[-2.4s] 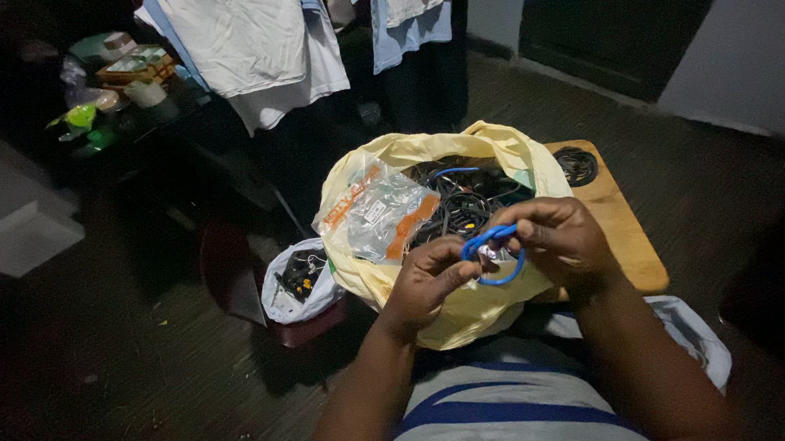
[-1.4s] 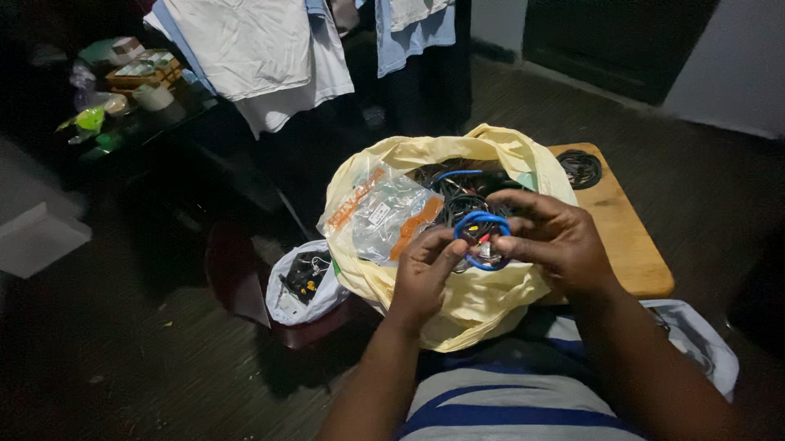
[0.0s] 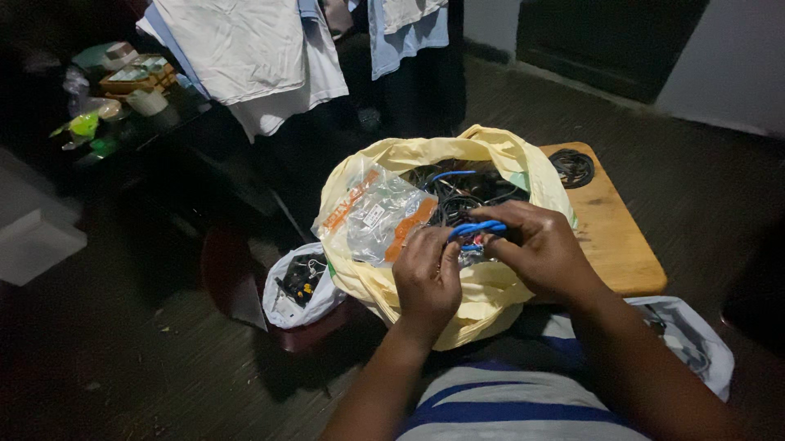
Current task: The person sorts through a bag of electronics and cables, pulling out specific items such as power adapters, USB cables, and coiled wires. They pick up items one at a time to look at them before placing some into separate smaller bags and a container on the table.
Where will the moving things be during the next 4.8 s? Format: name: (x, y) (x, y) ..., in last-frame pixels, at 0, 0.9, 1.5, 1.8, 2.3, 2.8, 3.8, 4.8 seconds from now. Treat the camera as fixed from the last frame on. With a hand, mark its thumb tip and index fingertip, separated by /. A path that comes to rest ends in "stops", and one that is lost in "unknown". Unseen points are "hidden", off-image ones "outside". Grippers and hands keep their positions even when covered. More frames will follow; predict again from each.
coiled blue cable: (476, 235) (453, 235) (458, 240) (473, 242) (468, 230) (493, 211) (495, 203) (500, 208)
left hand: (454, 244)/(453, 234) (437, 238)/(440, 231) (444, 242)/(453, 256) (457, 250)/(472, 255) (452, 240)/(459, 233) (469, 251)/(469, 234) (455, 244)/(463, 238) (467, 248)/(474, 249)
right hand: (483, 242)/(472, 215) (475, 251)/(466, 220) (487, 261)/(467, 239) (488, 257)/(474, 245) (480, 236)/(488, 243) (508, 206)/(507, 225) (514, 195)/(504, 209) (519, 191)/(514, 203)

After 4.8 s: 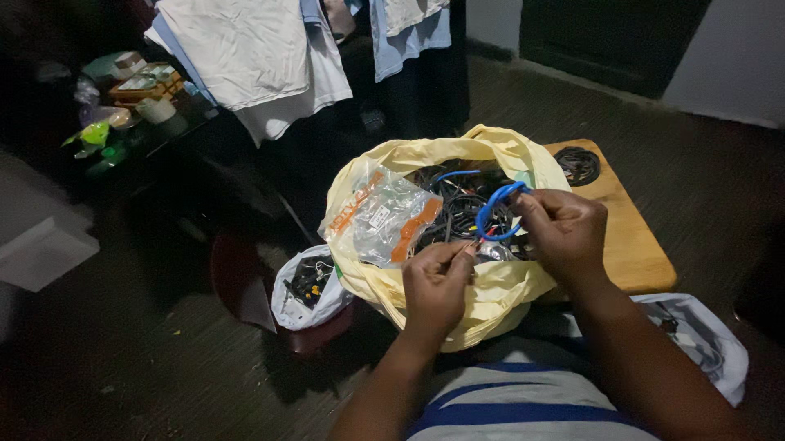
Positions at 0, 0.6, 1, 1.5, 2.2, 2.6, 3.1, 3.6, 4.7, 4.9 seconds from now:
coiled blue cable: (502, 212) (525, 200) (498, 243) (491, 254) (490, 254) (491, 255) (486, 252) (491, 248) (475, 269) (473, 272)
thin white twist tie: hidden hidden (507, 297) (520, 300) (509, 251) (502, 251) (489, 255) (496, 251) hidden hidden
left hand: (470, 252)/(477, 254) (499, 309)/(497, 298) (497, 272)/(510, 258) (511, 303)/(505, 286) (510, 278)/(486, 280) (508, 274)/(495, 273) (509, 273)/(496, 270) (497, 283)/(511, 264) (458, 260)/(470, 260) (452, 263)/(463, 264)
right hand: (520, 196)/(515, 207) (536, 191)/(529, 204) (498, 235)/(502, 252) (489, 248)/(491, 251) (493, 245)/(495, 255) (496, 241)/(497, 256) (490, 244)/(499, 263) (499, 234)/(505, 252) (467, 278)/(455, 252) (463, 283)/(456, 259)

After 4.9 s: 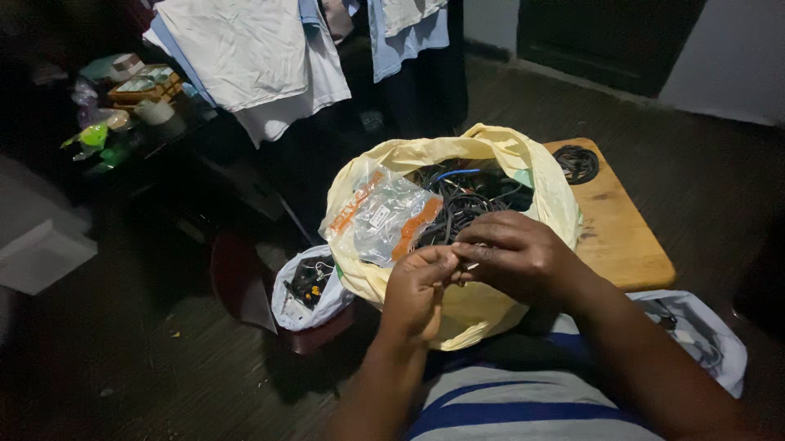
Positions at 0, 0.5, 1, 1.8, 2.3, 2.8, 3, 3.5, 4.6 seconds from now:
coiled blue cable: (472, 265) (469, 273) (470, 263) (484, 272) (468, 264) (464, 268) (466, 269) (460, 277) (481, 273)
thin white twist tie: hidden hidden hidden (480, 253) (472, 252) (465, 252) (464, 246) hidden (477, 250)
left hand: (451, 257)/(462, 257) (447, 251)/(458, 252) (475, 261)/(475, 248) (478, 259)/(474, 243) (460, 248)/(461, 243) (459, 246)/(457, 247) (464, 250)/(466, 253) (456, 247)/(466, 257) (479, 258)/(471, 254)
right hand: (463, 276)/(456, 252) (465, 260)/(459, 243) (474, 241)/(481, 243) (483, 243)/(473, 248) (485, 255)/(470, 220) (475, 262)/(472, 260) (482, 260)/(472, 259) (470, 264)/(462, 251) (493, 268)/(476, 261)

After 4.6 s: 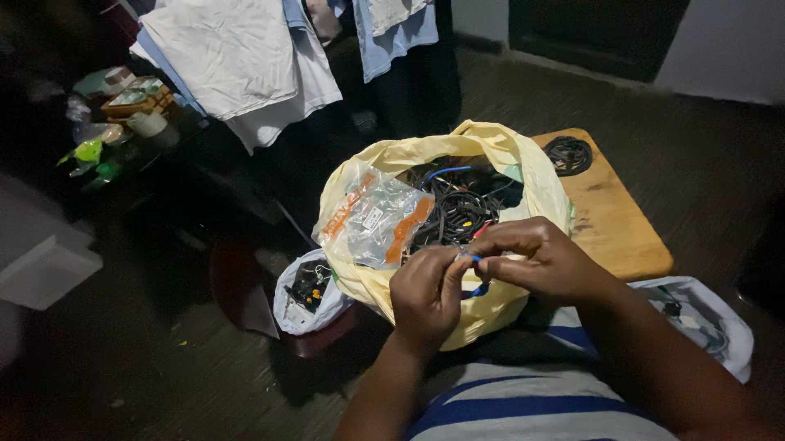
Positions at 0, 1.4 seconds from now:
coiled blue cable: (470, 274) (655, 231)
thin white twist tie: (465, 251) (660, 208)
left hand: (467, 259)/(459, 255) (637, 284)/(621, 240)
right hand: (482, 268)/(465, 263) (692, 230)/(681, 228)

